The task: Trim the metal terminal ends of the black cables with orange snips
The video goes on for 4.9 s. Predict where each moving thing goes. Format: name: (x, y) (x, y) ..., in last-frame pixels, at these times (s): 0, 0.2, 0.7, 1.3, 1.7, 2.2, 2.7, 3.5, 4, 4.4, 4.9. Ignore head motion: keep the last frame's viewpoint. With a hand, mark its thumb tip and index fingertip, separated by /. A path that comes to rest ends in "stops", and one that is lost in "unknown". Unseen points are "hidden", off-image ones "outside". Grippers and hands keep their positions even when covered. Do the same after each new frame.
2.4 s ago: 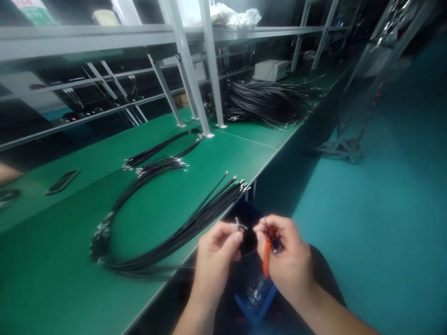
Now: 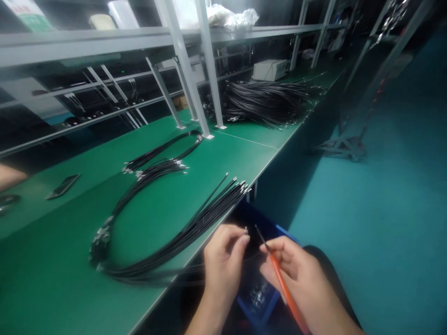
orange-handled snips: (280, 277) (277, 248) (271, 248) (287, 272) (282, 263) (283, 283) (275, 249) (292, 235) (287, 238) (293, 240) (288, 241)
black cable with metal ends: hidden hidden hidden hidden hidden hidden hidden (177, 255) (181, 256) (177, 272) (179, 273)
left hand: (245, 237)/(248, 238) (250, 240)/(254, 242) (254, 243)/(257, 249) (238, 238)/(240, 241) (242, 241)/(245, 246) (240, 241)/(242, 245) (225, 233)/(228, 230) (213, 231)/(215, 228) (218, 232)/(222, 229) (265, 235)/(271, 236) (264, 244)/(266, 249)
right hand: (254, 261)/(261, 253) (254, 239)/(264, 224) (259, 236)/(263, 225) (264, 285)/(256, 267) (257, 268)/(252, 261) (258, 283)/(258, 274) (255, 237)/(257, 225) (276, 221)/(278, 213) (271, 224)/(274, 216) (273, 230)/(280, 219) (269, 230)/(276, 219)

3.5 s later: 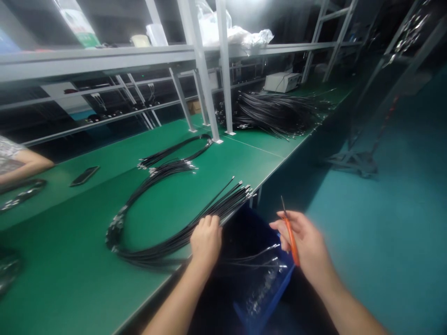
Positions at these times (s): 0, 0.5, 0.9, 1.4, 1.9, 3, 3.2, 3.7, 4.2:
orange-handled snips: (291, 235) (286, 238) (291, 240) (286, 240) (271, 241) (263, 237) (262, 236) (263, 227) (269, 237)
black cable with metal ends: (183, 246) (187, 247) (186, 255) (188, 256) (180, 258) (173, 260) (172, 260) stops
left hand: (217, 228)/(219, 225) (221, 229)/(225, 227) (266, 233)/(271, 235) (264, 241)/(266, 246) (258, 235)/(254, 236) (239, 233)/(243, 225) (235, 232)/(241, 229) (244, 233)/(243, 237) (243, 234)/(239, 239)
right hand: (277, 221)/(279, 215) (271, 223)/(275, 217) (273, 228)/(280, 220) (270, 228)/(277, 219) (256, 231)/(263, 222) (253, 229)/(258, 219) (251, 227)/(256, 219) (247, 216)/(254, 208) (250, 225)/(260, 214)

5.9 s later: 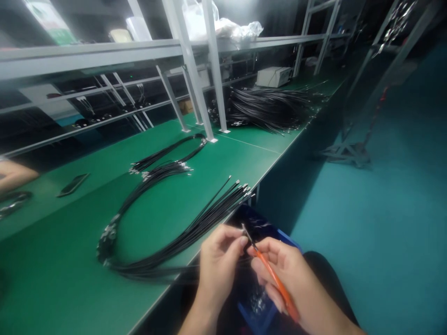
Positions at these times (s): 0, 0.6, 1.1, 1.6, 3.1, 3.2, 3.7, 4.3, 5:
orange-handled snips: (271, 272) (274, 278) (297, 256) (293, 242) (268, 249) (269, 248) (266, 247) (265, 251) (259, 243)
black cable with metal ends: hidden hidden hidden (185, 257) (170, 271) (169, 271) (167, 274) stops
left hand: (246, 238)/(244, 239) (245, 239)/(246, 242) (244, 238)/(246, 239) (246, 227)/(250, 222) (253, 240)/(250, 247) (250, 239)/(248, 248) (244, 235)/(245, 246) (249, 241)/(248, 252) (230, 237)/(232, 233)
right hand: (250, 255)/(249, 258) (245, 265)/(251, 264) (273, 238)/(275, 233) (274, 228)/(280, 220) (253, 240)/(259, 227) (254, 239)/(259, 227) (252, 241)/(257, 227) (249, 243)/(254, 229) (248, 236)/(252, 224)

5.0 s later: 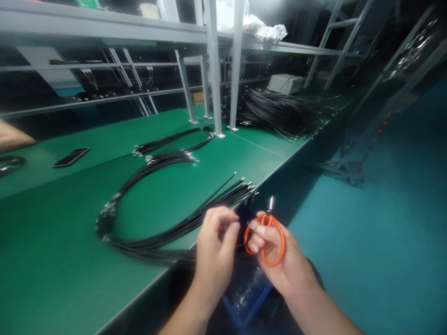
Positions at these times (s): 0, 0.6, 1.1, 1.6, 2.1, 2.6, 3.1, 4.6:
orange-handled snips: (267, 234) (266, 228) (269, 232) (264, 240) (276, 269) (269, 265) (268, 264) (284, 239)
left hand: (239, 225)/(243, 222) (250, 232)/(251, 234) (247, 230)/(244, 234) (249, 232)/(245, 238) (237, 224)/(235, 224) (244, 227)/(243, 227) (245, 228)/(244, 228) (250, 227)/(246, 229)
right hand: (257, 227)/(260, 217) (254, 220)/(259, 209) (255, 220)/(265, 208) (247, 227)/(254, 215) (251, 261)/(253, 240) (241, 249)/(244, 244) (248, 248)/(247, 249) (262, 230)/(272, 216)

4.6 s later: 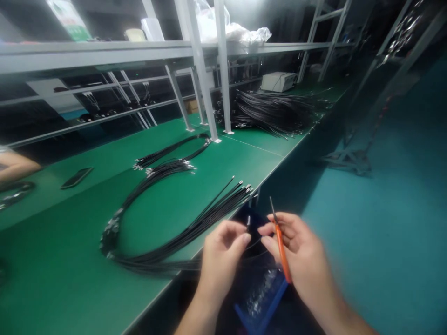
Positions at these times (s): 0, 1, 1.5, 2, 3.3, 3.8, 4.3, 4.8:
orange-handled snips: (281, 244) (285, 244) (251, 242) (286, 236) (283, 240) (275, 246) stops
black cable with metal ends: hidden hidden hidden (183, 244) (182, 261) (175, 264) stops
left hand: (247, 234)/(244, 235) (247, 235)/(242, 227) (213, 226)/(216, 227) (212, 219)/(215, 218) (260, 238)/(261, 241) (252, 234)/(253, 243) (257, 238)/(256, 246) (255, 234)/(253, 239)
right hand: (258, 236)/(268, 220) (261, 229)/(267, 218) (252, 245)/(248, 241) (269, 223)/(275, 218) (266, 230)/(271, 222) (257, 235)/(265, 227) stops

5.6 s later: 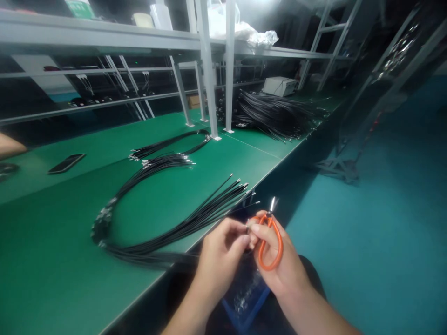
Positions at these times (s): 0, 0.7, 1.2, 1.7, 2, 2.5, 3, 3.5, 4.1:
orange-handled snips: (269, 236) (269, 236) (261, 241) (270, 274) (270, 268) (268, 266) (274, 273) (270, 272) (277, 271)
left hand: (246, 235)/(249, 235) (246, 234)/(245, 241) (247, 235)/(246, 241) (234, 225)/(233, 227) (237, 229)/(238, 230) (241, 230)/(242, 230) (240, 229)/(241, 230) (241, 231)/(244, 232) (241, 233)/(245, 235)
right hand: (253, 225)/(260, 217) (252, 220)/(264, 213) (253, 231)/(252, 223) (248, 268)/(248, 247) (243, 252)/(245, 250) (240, 246)/(244, 246) (245, 263)/(250, 258) (244, 256)/(250, 259) (250, 259)/(252, 259)

